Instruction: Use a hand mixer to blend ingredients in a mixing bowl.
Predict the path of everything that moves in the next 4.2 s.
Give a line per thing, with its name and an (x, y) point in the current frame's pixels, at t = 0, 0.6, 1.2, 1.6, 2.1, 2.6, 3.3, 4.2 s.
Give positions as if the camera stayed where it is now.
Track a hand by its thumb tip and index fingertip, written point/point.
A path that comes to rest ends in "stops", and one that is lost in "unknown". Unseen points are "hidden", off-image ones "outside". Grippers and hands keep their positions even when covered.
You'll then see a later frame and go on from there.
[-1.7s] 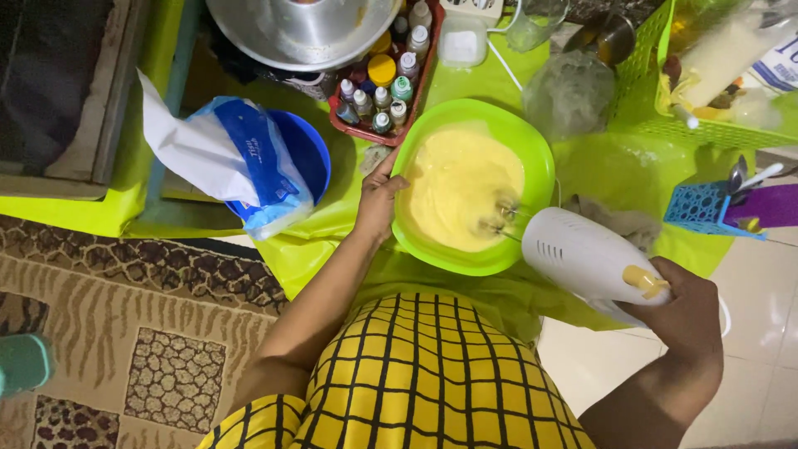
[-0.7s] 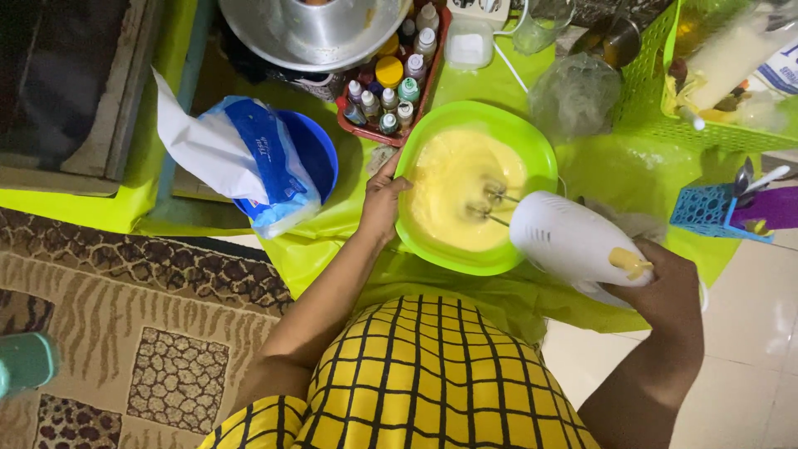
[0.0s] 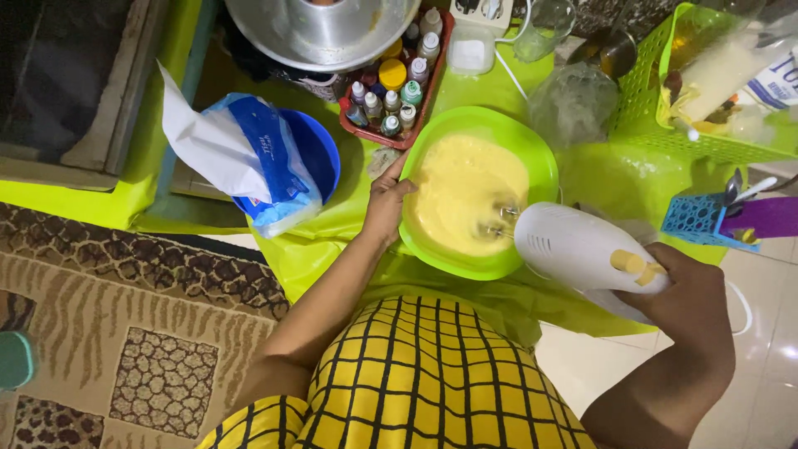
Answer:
white electric hand mixer: (586, 252) (573, 250) (570, 216) (538, 221) (589, 236) (542, 196) (567, 249) (528, 200)
left hand: (411, 191)/(414, 152) (412, 191)/(414, 151) (412, 191)/(414, 151) (411, 189)/(413, 149) (415, 187)/(418, 151) (416, 188)/(418, 152) (406, 163)/(420, 162) (407, 164)/(422, 166)
right hand: (622, 299)/(636, 256) (613, 298)/(623, 252) (598, 260)/(620, 223) (570, 263)/(586, 220) (621, 276)/(641, 235) (571, 226)/(585, 184) (599, 290)/(618, 246) (534, 232)/(565, 168)

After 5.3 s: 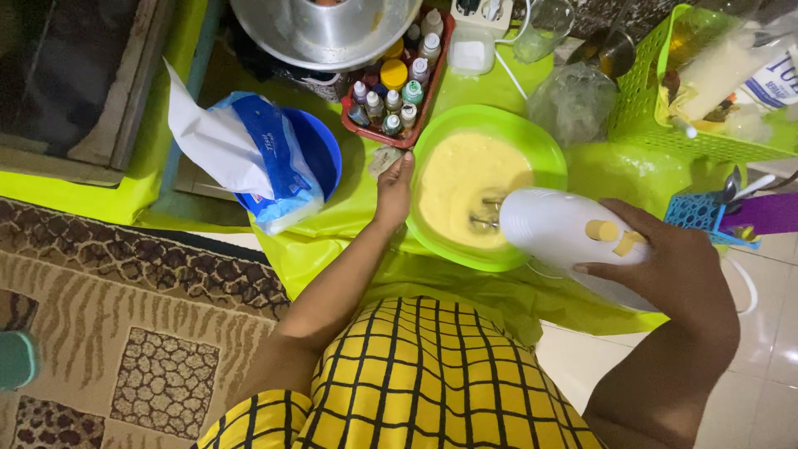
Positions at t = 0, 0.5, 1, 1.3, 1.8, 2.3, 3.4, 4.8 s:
white electric hand mixer: (571, 236) (527, 214) (521, 204) (532, 224) (590, 243) (539, 204) (517, 205) (580, 245)
right hand: (590, 280)/(610, 208) (544, 253)/(559, 178) (536, 242)/(553, 167) (552, 266)/(564, 193) (607, 282)/(631, 215) (556, 239)/(576, 170) (542, 242)/(549, 169) (598, 284)/(617, 212)

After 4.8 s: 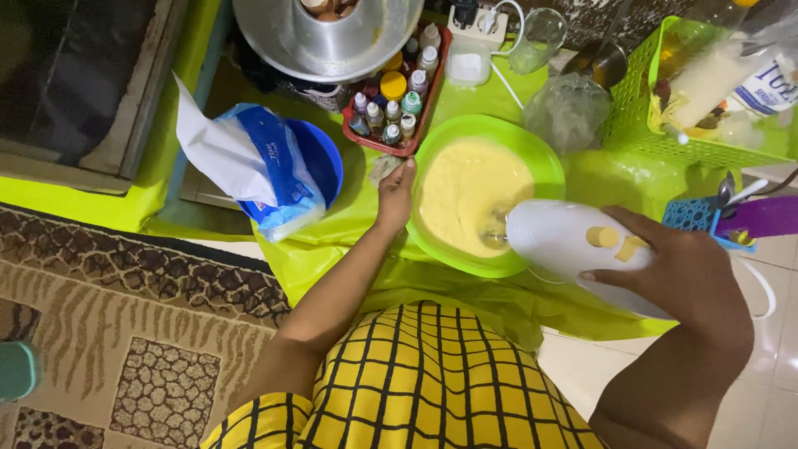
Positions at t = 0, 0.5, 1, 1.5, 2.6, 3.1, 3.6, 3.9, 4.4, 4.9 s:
white electric hand mixer: (577, 246) (541, 237) (515, 214) (530, 188) (534, 237) (582, 246) (550, 230) (522, 214) (557, 224) (588, 244)
right hand: (595, 284)/(612, 213) (556, 277)/(570, 203) (530, 249)/(545, 177) (537, 217)/(565, 155) (553, 279)/(562, 205) (602, 283)/(617, 215) (566, 267)/(581, 198) (540, 247)/(551, 179) (575, 260)/(587, 190) (604, 279)/(626, 213)

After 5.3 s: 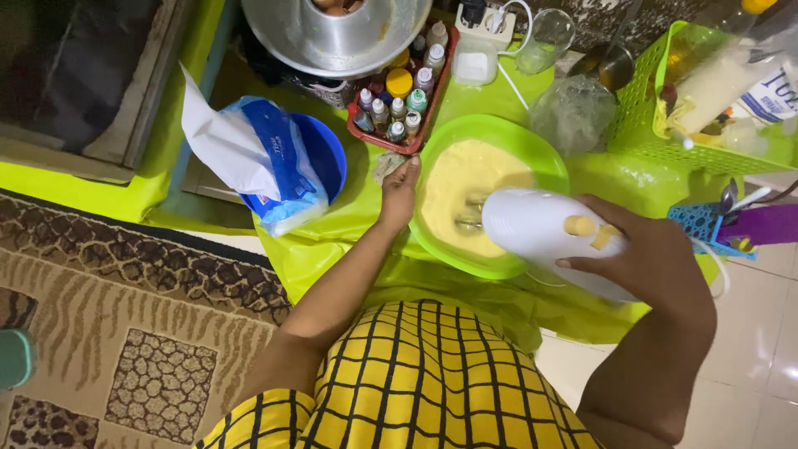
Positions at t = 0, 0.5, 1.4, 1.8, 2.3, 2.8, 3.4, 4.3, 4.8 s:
white electric hand mixer: (554, 233) (524, 197) (574, 189) (600, 221) (560, 240) (517, 216) (580, 239) (539, 225) (519, 183)
right hand: (570, 272)/(586, 203) (541, 229)/(554, 161) (583, 216)/(615, 152) (616, 252)/(636, 182) (575, 282)/(593, 210) (532, 254)/(546, 182) (598, 276)/(614, 207) (558, 262)/(568, 191) (523, 212)/(550, 145)

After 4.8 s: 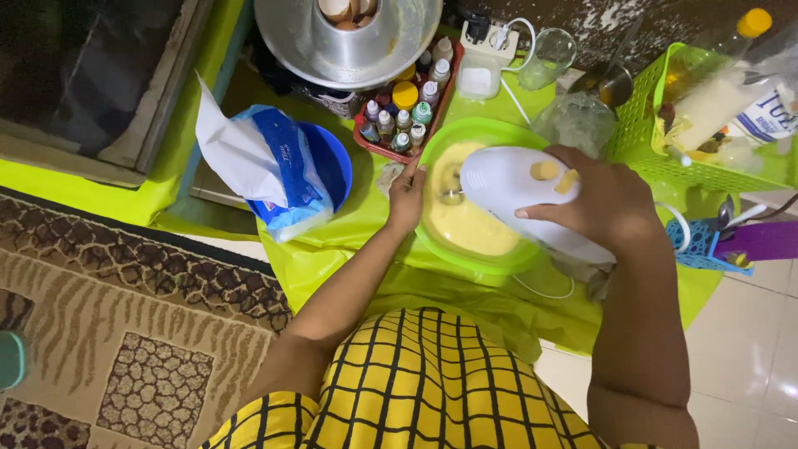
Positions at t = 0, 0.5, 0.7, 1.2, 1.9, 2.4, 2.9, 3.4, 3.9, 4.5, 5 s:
white electric hand mixer: (522, 192) (543, 177) (565, 184) (560, 224) (514, 195) (571, 208) (527, 213) (538, 214) (572, 227) (520, 199) (566, 222)
right hand: (526, 220)/(552, 156) (541, 193)/(575, 133) (560, 200)/(602, 145) (569, 257)/(592, 187) (511, 220)/(538, 163) (572, 227)/(603, 178) (533, 243)/(556, 182) (542, 243)/(568, 177) (581, 257)/(605, 193) (524, 228)/(550, 165) (571, 251)/(597, 188)

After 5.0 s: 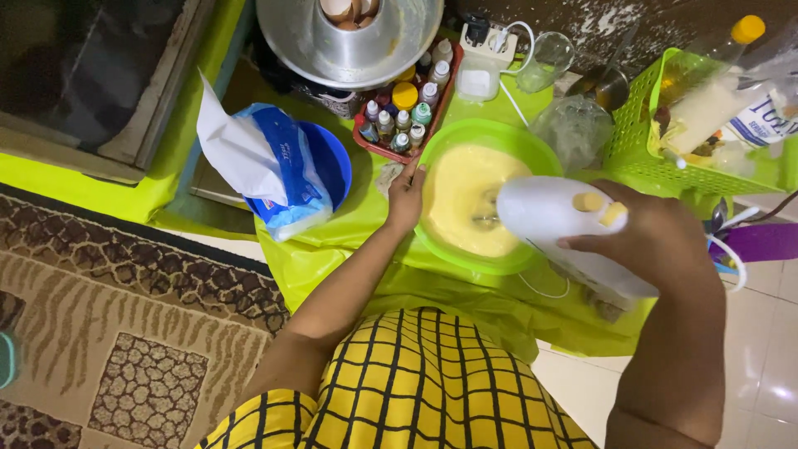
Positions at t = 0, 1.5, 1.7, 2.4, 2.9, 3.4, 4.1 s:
white electric hand mixer: (564, 222) (572, 232) (569, 232) (518, 177) (580, 181) (572, 237) (521, 198)
right hand: (569, 250)/(595, 188) (592, 272)/(605, 201) (591, 272)/(603, 203) (530, 204)/(543, 136) (587, 200)/(617, 138) (588, 273)/(604, 205) (525, 229)/(553, 165)

